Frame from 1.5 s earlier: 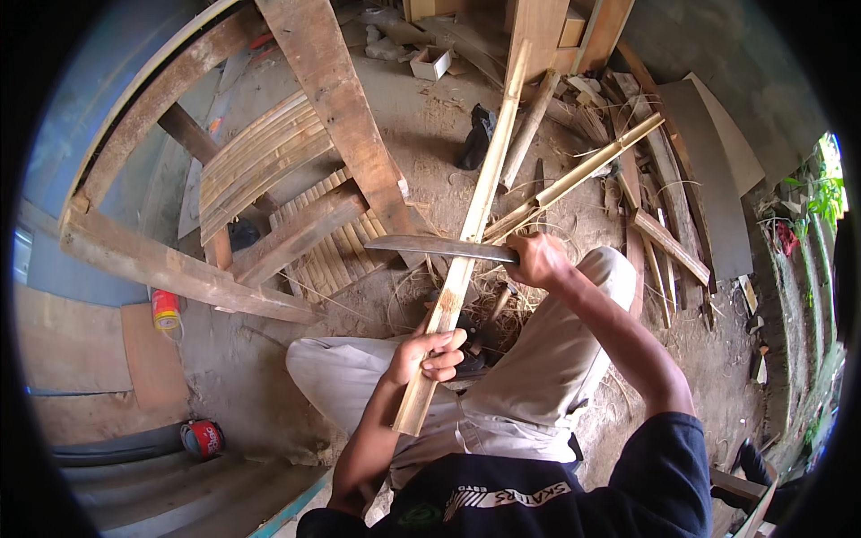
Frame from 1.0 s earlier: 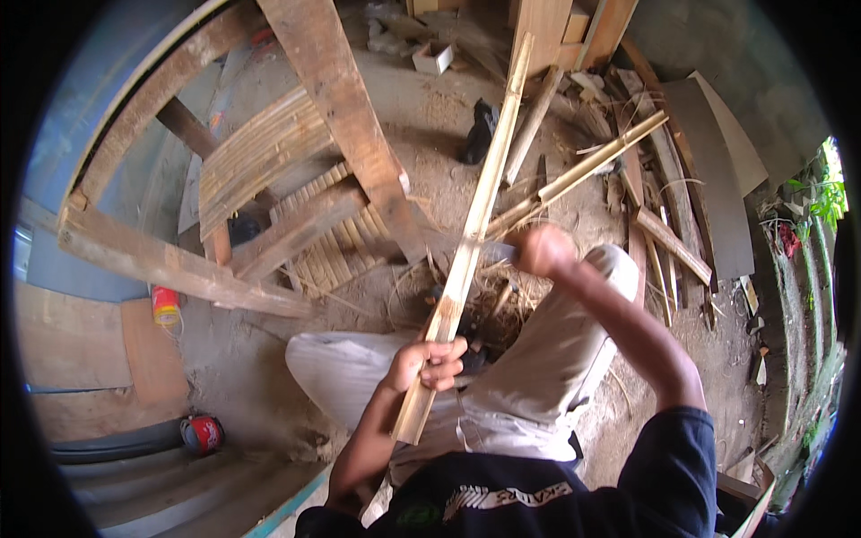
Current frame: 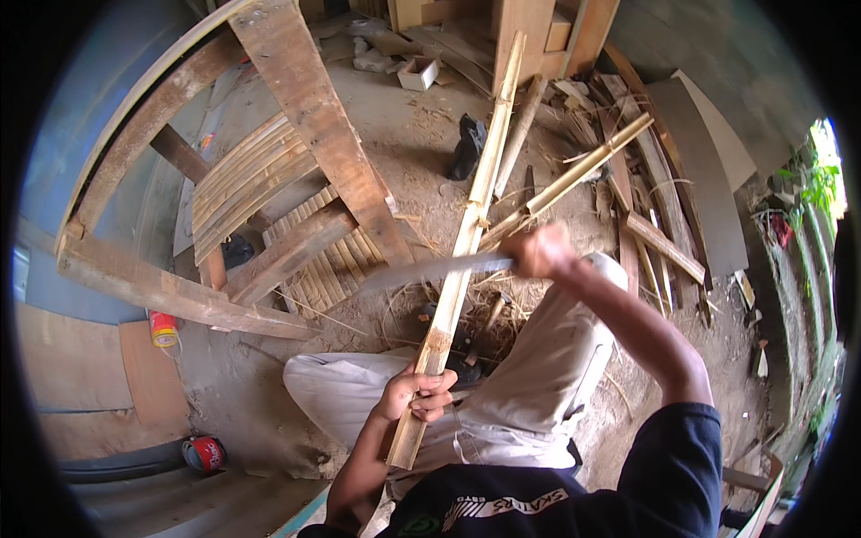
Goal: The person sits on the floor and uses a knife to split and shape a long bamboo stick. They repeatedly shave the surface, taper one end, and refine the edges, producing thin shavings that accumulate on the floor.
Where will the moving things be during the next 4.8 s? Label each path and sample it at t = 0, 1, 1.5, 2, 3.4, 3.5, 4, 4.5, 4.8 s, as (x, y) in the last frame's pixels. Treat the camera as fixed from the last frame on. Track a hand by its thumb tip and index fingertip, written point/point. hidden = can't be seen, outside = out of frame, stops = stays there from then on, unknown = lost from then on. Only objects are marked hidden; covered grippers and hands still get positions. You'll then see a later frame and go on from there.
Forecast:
long split bamboo strip: (467, 249) (457, 245) (470, 261) (475, 271) (493, 247) (486, 242) (467, 220) (451, 220) (461, 237)
long machete knife: (455, 266) (493, 201) (492, 176) (527, 166) (506, 246) (505, 231) (484, 231) (423, 274) (453, 265)
left hand: (435, 376)/(446, 350) (415, 392)/(428, 369) (422, 410)/(441, 378) (409, 414)/(432, 390) (456, 362)/(473, 326) (452, 357)/(468, 319) (443, 328)/(448, 273) (437, 320)/(442, 315) (447, 324)/(452, 301)
right hand: (515, 241)/(514, 241) (534, 208)/(538, 213) (545, 205)/(548, 206) (565, 190)/(567, 196) (522, 263)/(526, 262) (514, 247)/(525, 247) (509, 262)/(512, 256) (490, 280)/(488, 267) (506, 266)/(507, 257)

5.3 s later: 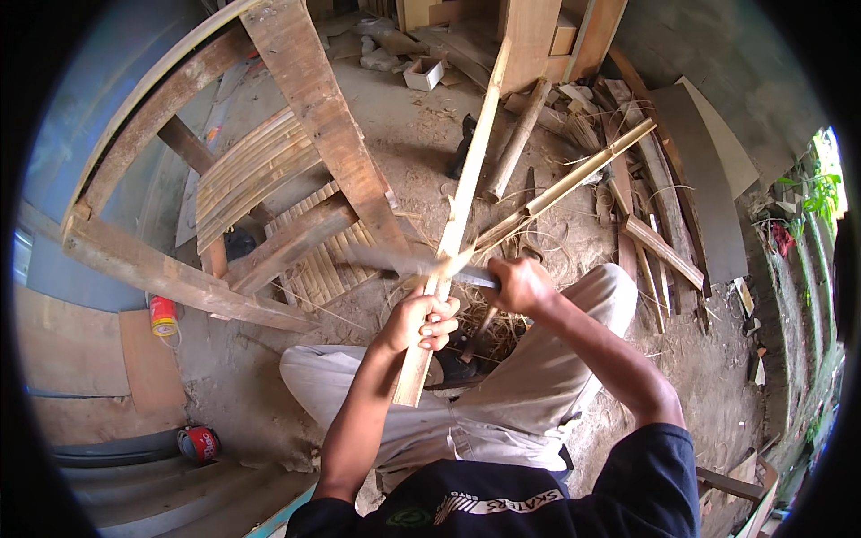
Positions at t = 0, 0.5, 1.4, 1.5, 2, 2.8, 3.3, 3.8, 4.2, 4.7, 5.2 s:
long split bamboo strip: (457, 222) (464, 234) (475, 255) (471, 254) (480, 250) (495, 238) (486, 249) (487, 217) (474, 221) (455, 216) (477, 234)
long machete knife: (437, 269) (441, 251) (488, 190) (484, 194) (506, 181) (538, 160) (572, 169) (583, 138) (447, 255) (429, 260) (500, 188)
right hand: (501, 263)/(503, 261) (496, 257)/(503, 255) (520, 222)/(523, 220) (520, 224)/(522, 222) (540, 211)/(546, 214) (557, 203)/(560, 208) (578, 197)/(581, 196) (557, 188)/(557, 203) (486, 271)/(492, 266) (491, 262)/(491, 258) (529, 215)/(532, 215)

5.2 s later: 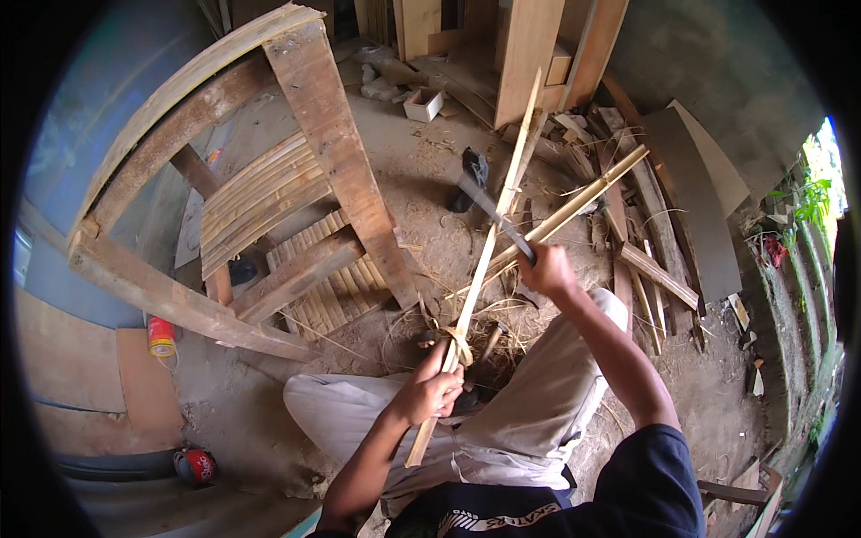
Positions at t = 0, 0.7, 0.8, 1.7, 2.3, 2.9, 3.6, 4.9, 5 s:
long split bamboo strip: (482, 269) (486, 283) (483, 277) (451, 289) (467, 279) (478, 283) (456, 237) (462, 270) (455, 283)
long machete knife: (500, 222) (574, 188) (560, 189) (457, 263) (508, 191) (534, 186) (487, 222) (427, 321) (468, 237)
left hand: (458, 384)/(462, 340) (435, 412)/(434, 365) (438, 401)/(433, 352) (443, 359)/(441, 319) (432, 407)/(431, 361) (418, 443)/(427, 395) (449, 361)/(426, 342) (456, 379)/(447, 379) (455, 385)/(444, 386)
right hand: (529, 248)/(532, 248) (555, 215)/(554, 230) (540, 225)/(540, 240) (487, 299)/(492, 296) (525, 232)/(529, 233) (544, 216)/(549, 222) (457, 287)/(455, 286) (489, 311)/(489, 303) (496, 286)/(501, 285)

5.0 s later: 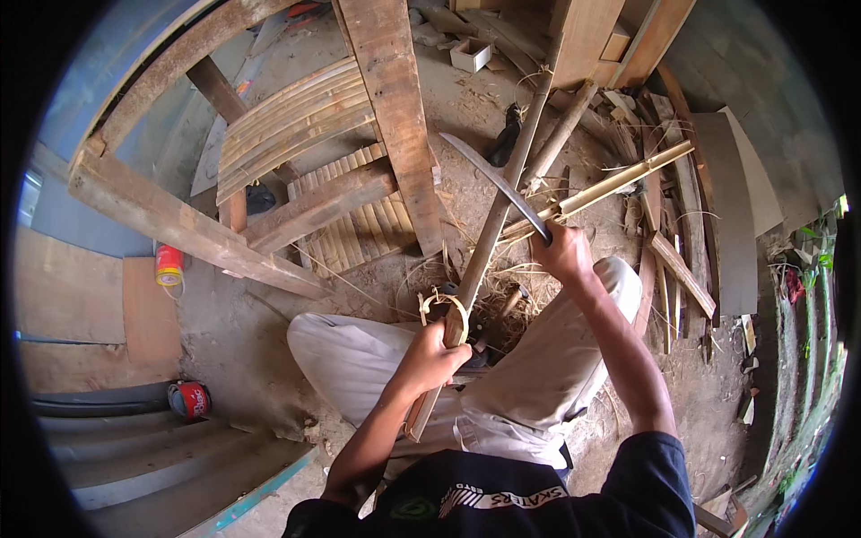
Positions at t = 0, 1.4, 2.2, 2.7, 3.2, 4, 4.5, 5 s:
long split bamboo strip: (490, 235) (500, 210) (506, 219) (507, 227) (504, 233) (503, 221) (499, 211) (498, 234)
long machete knife: (509, 191) (510, 221) (464, 259) (467, 244) (554, 161) (499, 226) (463, 274) (551, 153)
left hand: (473, 344)/(461, 343) (459, 345)/(448, 345) (476, 333)/(466, 330) (469, 351)/(460, 344) (443, 380)/(435, 375) (454, 366)/(447, 350) (463, 345)/(454, 335) (451, 379)/(439, 363)
right hand: (529, 247)/(534, 246) (526, 242)/(530, 239) (522, 264)/(525, 256) (530, 252)/(533, 247) (581, 196)/(583, 193) (542, 256)/(540, 247) (521, 277)/(525, 267) (565, 210)/(568, 207)

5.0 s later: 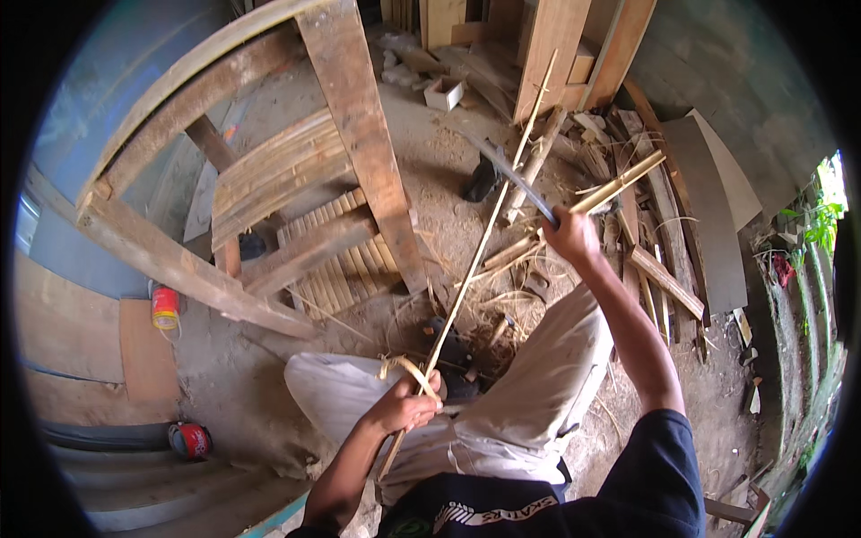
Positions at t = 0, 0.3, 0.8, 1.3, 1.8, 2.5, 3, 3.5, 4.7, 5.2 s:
long split bamboo strip: (474, 266) (482, 257) (503, 250) (483, 230) (486, 235) (484, 209) (508, 222) (559, 220) (450, 230) (476, 266)
long machete knife: (521, 184) (540, 140) (621, 163) (550, 188) (548, 198) (544, 205) (529, 205) (585, 198) (557, 189) (521, 194)
left hand: (441, 405)/(428, 391) (436, 422)/(423, 409) (435, 411)/(422, 410) (460, 357)/(442, 360) (462, 357)/(443, 356) (449, 322)/(430, 313) (445, 316)/(453, 316) (342, 322)/(355, 324) (428, 276)/(436, 311) (443, 346)/(457, 370)
right hand: (538, 237)/(541, 234) (560, 197)/(562, 193) (592, 185)/(587, 202) (505, 226)/(504, 235) (502, 226)/(504, 238) (519, 219)/(507, 233) (497, 230)/(498, 241) (542, 216)/(543, 227) (515, 233)/(508, 245) (477, 233)/(480, 250)

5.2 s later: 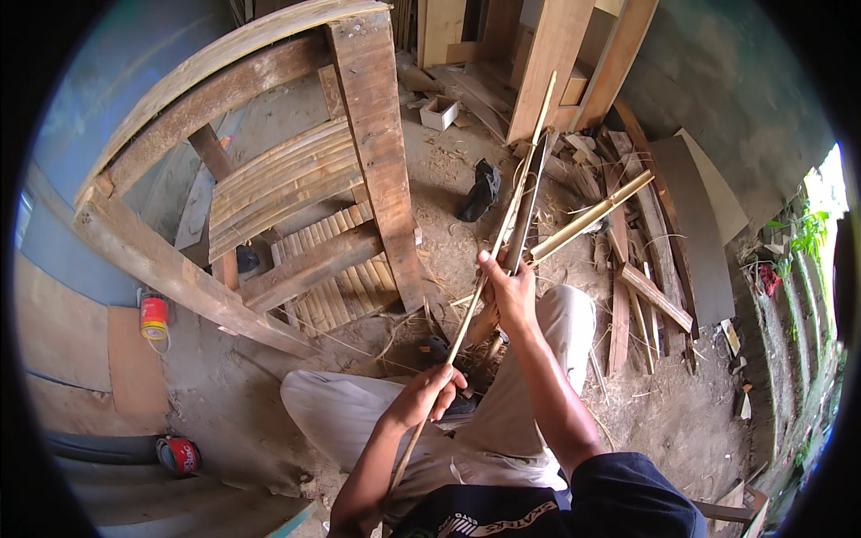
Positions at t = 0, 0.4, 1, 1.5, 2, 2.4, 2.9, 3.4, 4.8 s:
long split bamboo strip: (480, 285) (476, 290) (457, 300) (470, 319) (477, 312) (475, 313) (486, 317) (463, 305) (470, 321)
long machete knife: (525, 215) (512, 236) (498, 290) (501, 255) (516, 230) (578, 170) (549, 179) (507, 176) (561, 206)
left hand: (448, 363)/(461, 386) (449, 341)/(463, 363) (441, 348)/(448, 362) (454, 357)/(456, 372) (442, 382)/(443, 397) (436, 386)/(435, 401) (443, 385)/(452, 402) (451, 328)/(463, 349) (457, 342)/(459, 370)
right hand: (483, 253)/(484, 269) (476, 280)/(479, 292) (490, 301)/(496, 308) (524, 271)/(526, 264) (560, 241)/(561, 234) (589, 196)/(591, 197) (533, 220)/(537, 233) (531, 232)/(526, 244) (564, 225)/(568, 255)

